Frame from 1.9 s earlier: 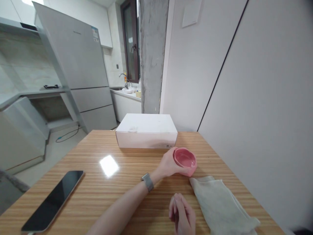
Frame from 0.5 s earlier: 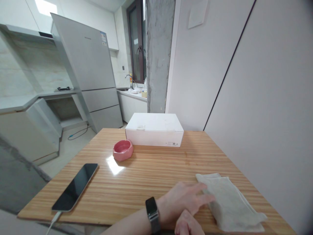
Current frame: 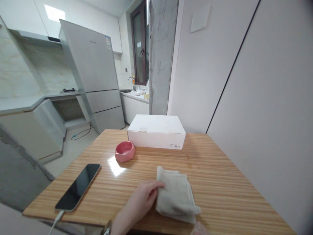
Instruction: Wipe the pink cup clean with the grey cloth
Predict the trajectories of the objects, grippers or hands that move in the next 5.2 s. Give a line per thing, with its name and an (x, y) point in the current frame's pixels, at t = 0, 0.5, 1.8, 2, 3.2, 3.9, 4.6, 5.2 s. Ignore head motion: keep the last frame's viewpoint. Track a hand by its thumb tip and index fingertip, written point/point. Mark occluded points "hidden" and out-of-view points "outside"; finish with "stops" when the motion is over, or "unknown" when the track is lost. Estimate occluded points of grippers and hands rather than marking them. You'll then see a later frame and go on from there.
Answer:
grey cloth: (176, 195) (111, 188) (112, 180) stops
left hand: (156, 189)/(167, 188) (101, 186)/(101, 180) (163, 191)/(165, 202) (163, 191)/(165, 202) (163, 191)/(165, 203) (163, 191)/(166, 203) (162, 190)/(163, 203) (138, 157)/(131, 144)

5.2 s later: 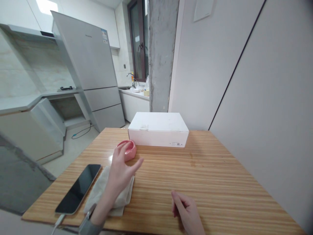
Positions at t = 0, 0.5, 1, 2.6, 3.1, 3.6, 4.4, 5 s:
pink cup: (127, 149) (132, 150) (161, 150) (160, 152) (161, 151) (162, 152) (155, 164) (156, 167)
grey cloth: (113, 193) (113, 193) (113, 193) (173, 191) (192, 172) (171, 145) (164, 156) (161, 162)
left hand: (141, 158)/(132, 144) (137, 152)/(130, 145) (166, 156)/(161, 142) (181, 217)/(181, 193) (165, 157)/(156, 141) (169, 162)/(159, 142) (157, 148)/(160, 153) unknown
right hand: (173, 191)/(174, 214) (168, 214)/(171, 214) (191, 201)/(167, 216) (187, 179)/(177, 176) (201, 165)/(194, 163) (170, 153)/(171, 143) (165, 181)/(156, 164) (162, 186)/(152, 170)

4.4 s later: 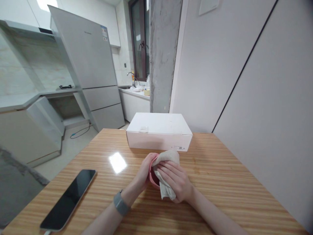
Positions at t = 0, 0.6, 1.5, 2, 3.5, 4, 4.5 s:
pink cup: (156, 172) (156, 175) (157, 180) (163, 165) (161, 164) (162, 165) (162, 167)
grey cloth: (167, 170) (163, 177) (170, 171) (177, 161) (174, 163) stops
right hand: (166, 194)/(156, 172) (163, 198)/(151, 179) (168, 190)/(156, 175) (169, 174)/(161, 163) (164, 170)/(160, 161) unknown

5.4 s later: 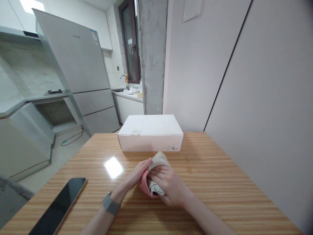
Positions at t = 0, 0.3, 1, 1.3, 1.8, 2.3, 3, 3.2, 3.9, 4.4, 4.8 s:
pink cup: (147, 183) (150, 176) (148, 178) (153, 167) (150, 175) (154, 168) (153, 174) (154, 170) (153, 176) (156, 166) (150, 179)
grey cloth: (158, 170) (160, 166) (159, 167) (164, 161) (161, 165) (165, 161) (163, 164) (165, 162) (164, 166) (167, 161) (162, 169)
left hand: (153, 158)/(159, 166) (152, 156)/(159, 163) (153, 156)/(162, 164) (152, 155)/(160, 156) (152, 154)/(161, 160) (153, 156)/(163, 156) (154, 156)/(160, 159) (155, 156)/(161, 156) (156, 158)/(160, 164) (155, 158)/(163, 155) (155, 156)/(161, 164)
right hand: (154, 194)/(145, 178) (154, 184)/(147, 171) (155, 188)/(146, 178) (157, 176)/(150, 166) (157, 186)/(149, 174) (162, 181)/(153, 169) (157, 186)/(150, 175) (159, 183)/(151, 173) (160, 187)/(152, 177) (161, 178)/(154, 168) (158, 192)/(149, 181)

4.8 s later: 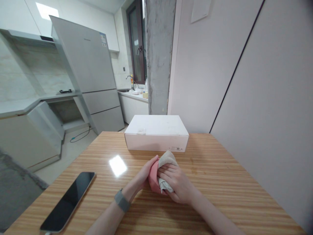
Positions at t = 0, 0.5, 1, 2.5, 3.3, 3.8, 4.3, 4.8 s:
pink cup: (155, 178) (159, 170) (158, 176) hidden (156, 171) (158, 164) (162, 171) (162, 164)
grey cloth: (167, 168) (170, 164) (169, 167) (169, 166) (168, 165) (179, 158) (178, 169) (175, 163)
right hand: (163, 190)/(154, 180) (166, 182)/(158, 172) (165, 189)/(157, 177) (163, 185)/(156, 172) (162, 186)/(154, 173) (186, 147)/(176, 148) (172, 156)/(167, 161) (174, 161)/(164, 160)

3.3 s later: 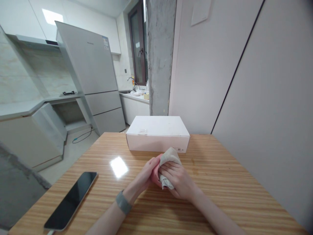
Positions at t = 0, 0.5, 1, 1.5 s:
pink cup: (157, 172) (159, 164) (163, 171) (163, 165)
grey cloth: (169, 165) (180, 159) (179, 169) (176, 163)
left hand: (159, 157)/(164, 160) (150, 151)/(159, 153) (155, 155)/(164, 161) (155, 154)/(162, 153)
right hand: (163, 186)/(155, 173) (187, 148)/(177, 148) (172, 157)/(168, 162) (175, 161)/(165, 160)

